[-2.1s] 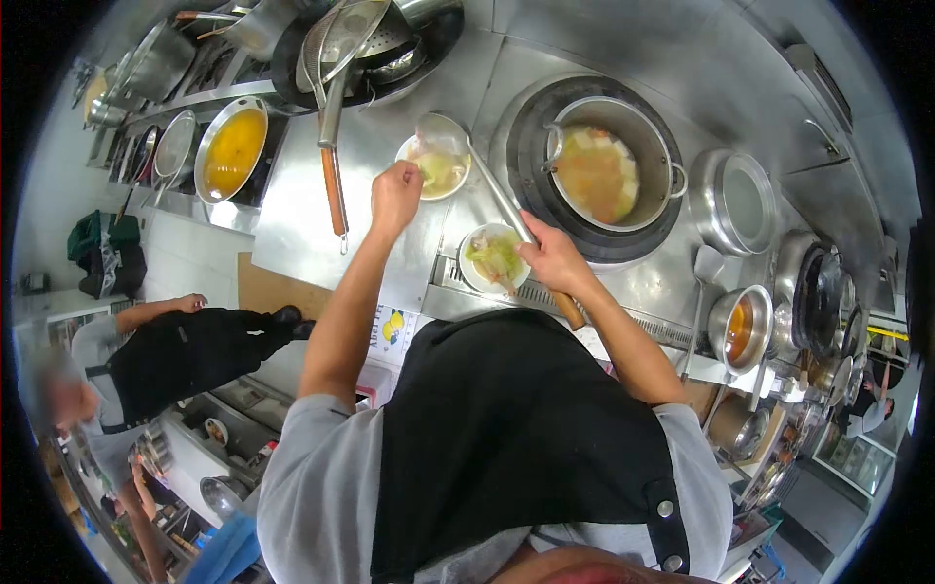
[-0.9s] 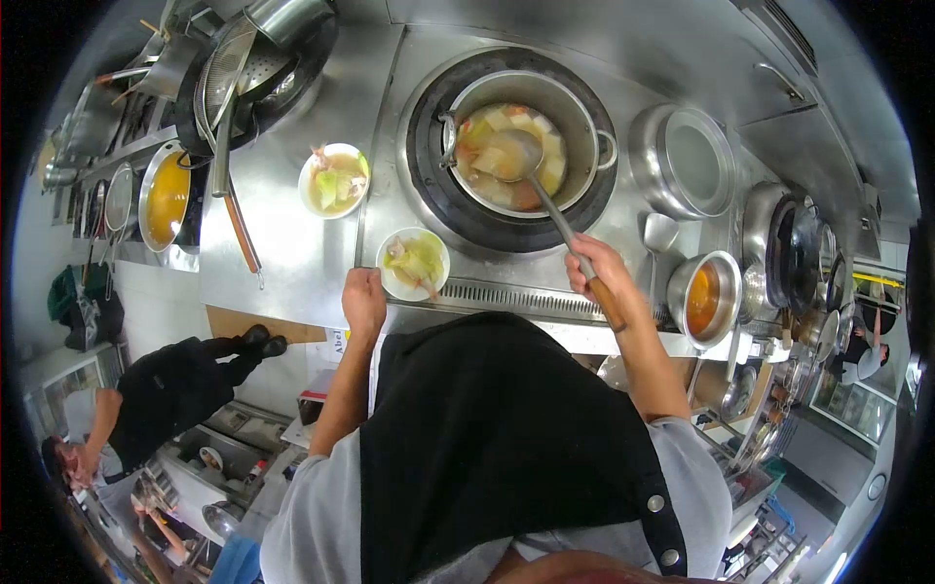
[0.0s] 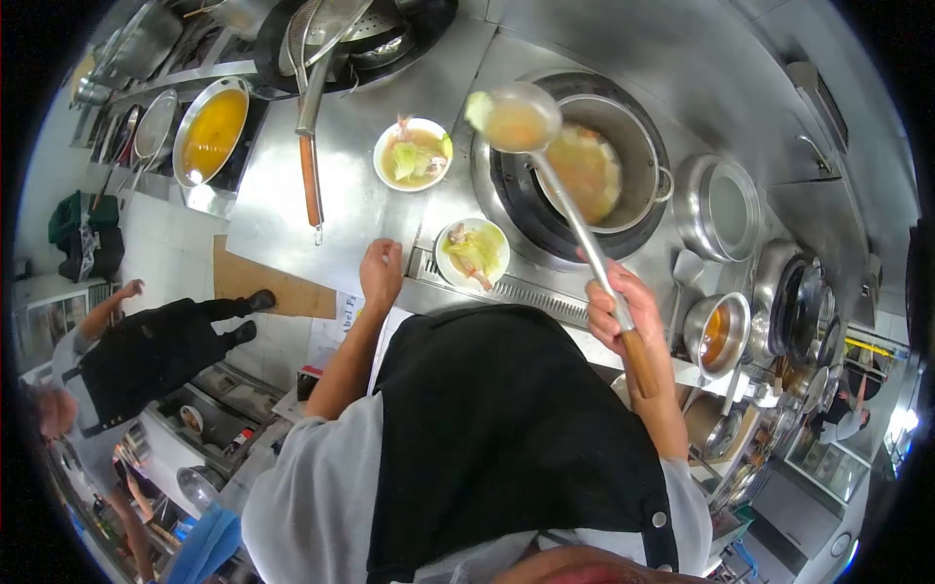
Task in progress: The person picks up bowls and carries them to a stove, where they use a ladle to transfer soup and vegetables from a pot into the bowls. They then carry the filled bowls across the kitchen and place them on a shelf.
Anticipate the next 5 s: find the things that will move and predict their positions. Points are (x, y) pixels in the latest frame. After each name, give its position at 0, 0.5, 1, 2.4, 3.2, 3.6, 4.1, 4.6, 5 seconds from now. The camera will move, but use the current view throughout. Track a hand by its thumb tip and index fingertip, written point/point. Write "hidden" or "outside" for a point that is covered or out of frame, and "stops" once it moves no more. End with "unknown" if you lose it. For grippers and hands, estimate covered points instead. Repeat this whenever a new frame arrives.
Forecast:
steel ladle with wooden handle: (576, 222) (475, 197) (620, 202) (632, 238) (570, 282) (560, 271) (640, 246) (645, 246) (665, 265)
white soup bowl with cabbage and carrots: (472, 254) (472, 254) (472, 254) (467, 243) (476, 221) (477, 218) (479, 241) (497, 248) (500, 232)
left hand: (396, 245)/(391, 246) (372, 268)/(365, 264) (423, 258)/(415, 251) (436, 259)/(435, 242) (442, 232)/(438, 213) (442, 229)/(440, 211) (448, 261)/(445, 242) (470, 277)/(462, 257) (470, 259)/(461, 238)
right hand: (613, 272)/(584, 254) (497, 243)/(492, 219) (613, 266)/(624, 232) (645, 273)/(633, 261) (600, 347)/(583, 323) (580, 356)/(590, 312) (648, 278)/(645, 255) (660, 266)/(648, 262) (689, 312)/(670, 296)

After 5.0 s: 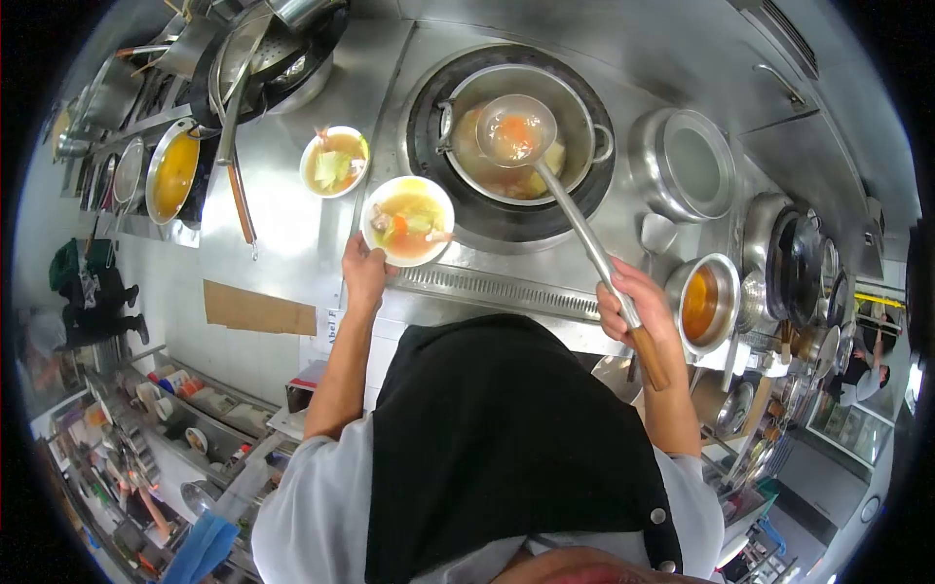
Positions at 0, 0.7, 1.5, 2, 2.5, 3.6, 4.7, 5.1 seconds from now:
steel ladle with wooden handle: (579, 223) (496, 255) (609, 244) (608, 292) (606, 308) stops
white soup bowl with cabbage and carrots: (408, 220) (393, 217) (412, 249) (466, 265) (459, 268) (419, 252) (445, 264) (456, 274)
left hand: (380, 252)/(373, 232) (359, 236)/(355, 213) (380, 276)/(378, 254) (427, 295)/(421, 267) (415, 285)/(413, 253) (328, 211)/(319, 196) (339, 156)/(333, 148) (309, 182)/(309, 174)
right hand: (615, 275)/(592, 259) (506, 347)/(488, 318) (586, 299)/(608, 272) (602, 328)/(611, 314) (493, 255)/(490, 242) (446, 279)/(453, 255) (466, 289)/(471, 273) (473, 302)/(481, 284)

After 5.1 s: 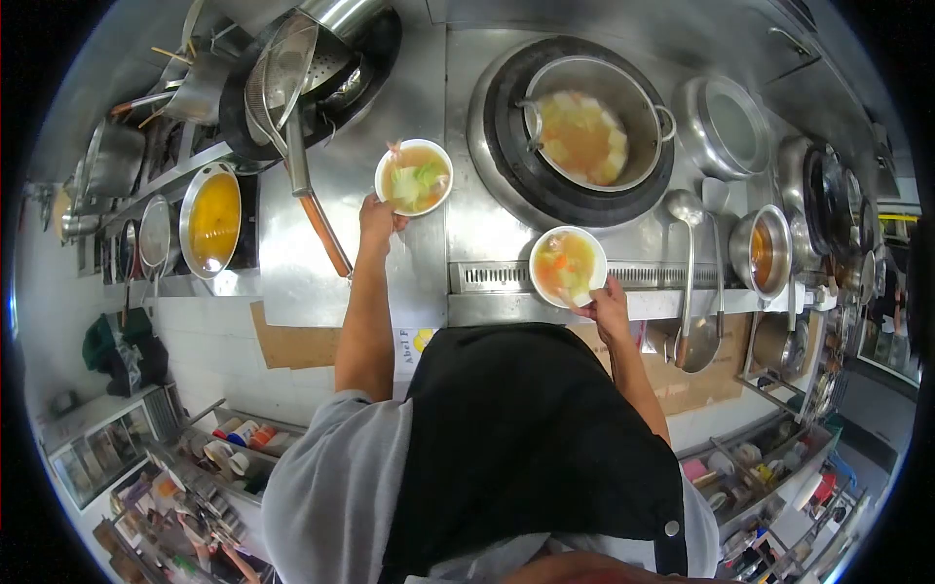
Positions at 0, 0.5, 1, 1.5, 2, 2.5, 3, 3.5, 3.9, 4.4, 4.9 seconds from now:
white soup bowl with large cabbage pieces: (413, 177) (430, 194) (602, 325) (727, 429) (766, 449) (788, 471) (799, 469) (812, 458) (812, 447) (806, 436) (803, 431)
white soup bowl with cabbage and carrots: (568, 267) (615, 302) (696, 421) (714, 490) (730, 509) (750, 507) (772, 491) (792, 466) (797, 452) (801, 439) (801, 438)
left hand: (393, 201)/(387, 193) (411, 216)/(400, 204) (575, 345)/(578, 329) (719, 430)/(725, 421) (769, 442)/(772, 438) (794, 464)/(795, 460) (802, 464)/(803, 461) (815, 453)/(816, 449) (815, 441)/(816, 436) (809, 433)/(810, 427) (806, 429)/(807, 421)
right hand: (591, 291)/(592, 273) (631, 332)/(635, 317) (690, 446)/(697, 428) (701, 507)/(703, 498) (716, 520)/(718, 515) (738, 515)/(740, 512) (763, 499)/(764, 495) (785, 472)/(785, 470) (792, 456)/(791, 455) (797, 441)/(796, 441) (797, 441)/(796, 440)

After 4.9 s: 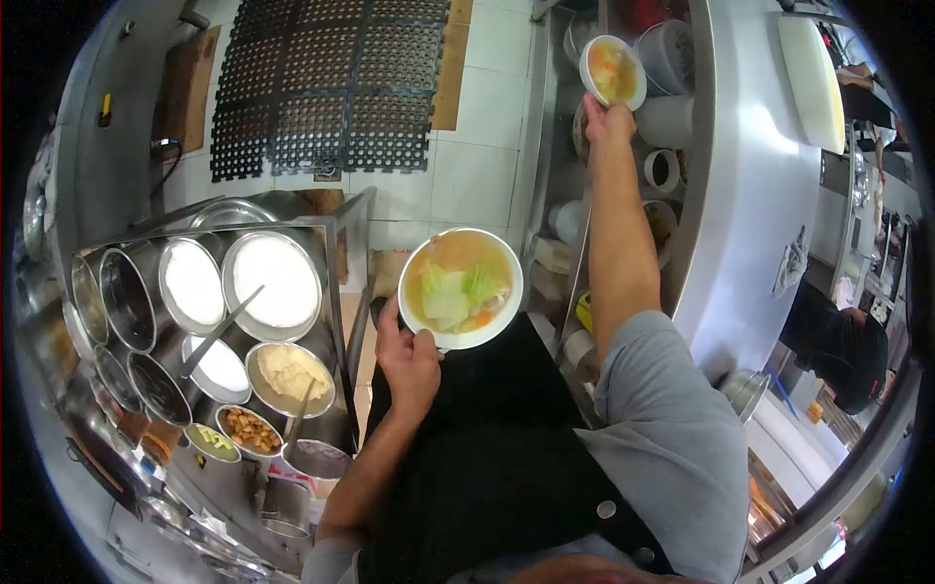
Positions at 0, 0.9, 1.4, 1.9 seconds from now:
white soup bowl with large cabbage pieces: (460, 288) (484, 291) (519, 236) (602, 190)
white soup bowl with cabbage and carrots: (612, 73) (642, 111) (659, 123) (659, 123)
left hand: (423, 333)/(403, 293) (448, 332)/(431, 294) (485, 263)/(475, 234) (569, 194)/(573, 172)
right hand: (610, 99)/(611, 93) (640, 130)/(637, 124) (645, 289)/(667, 255) (619, 368)/(645, 343)

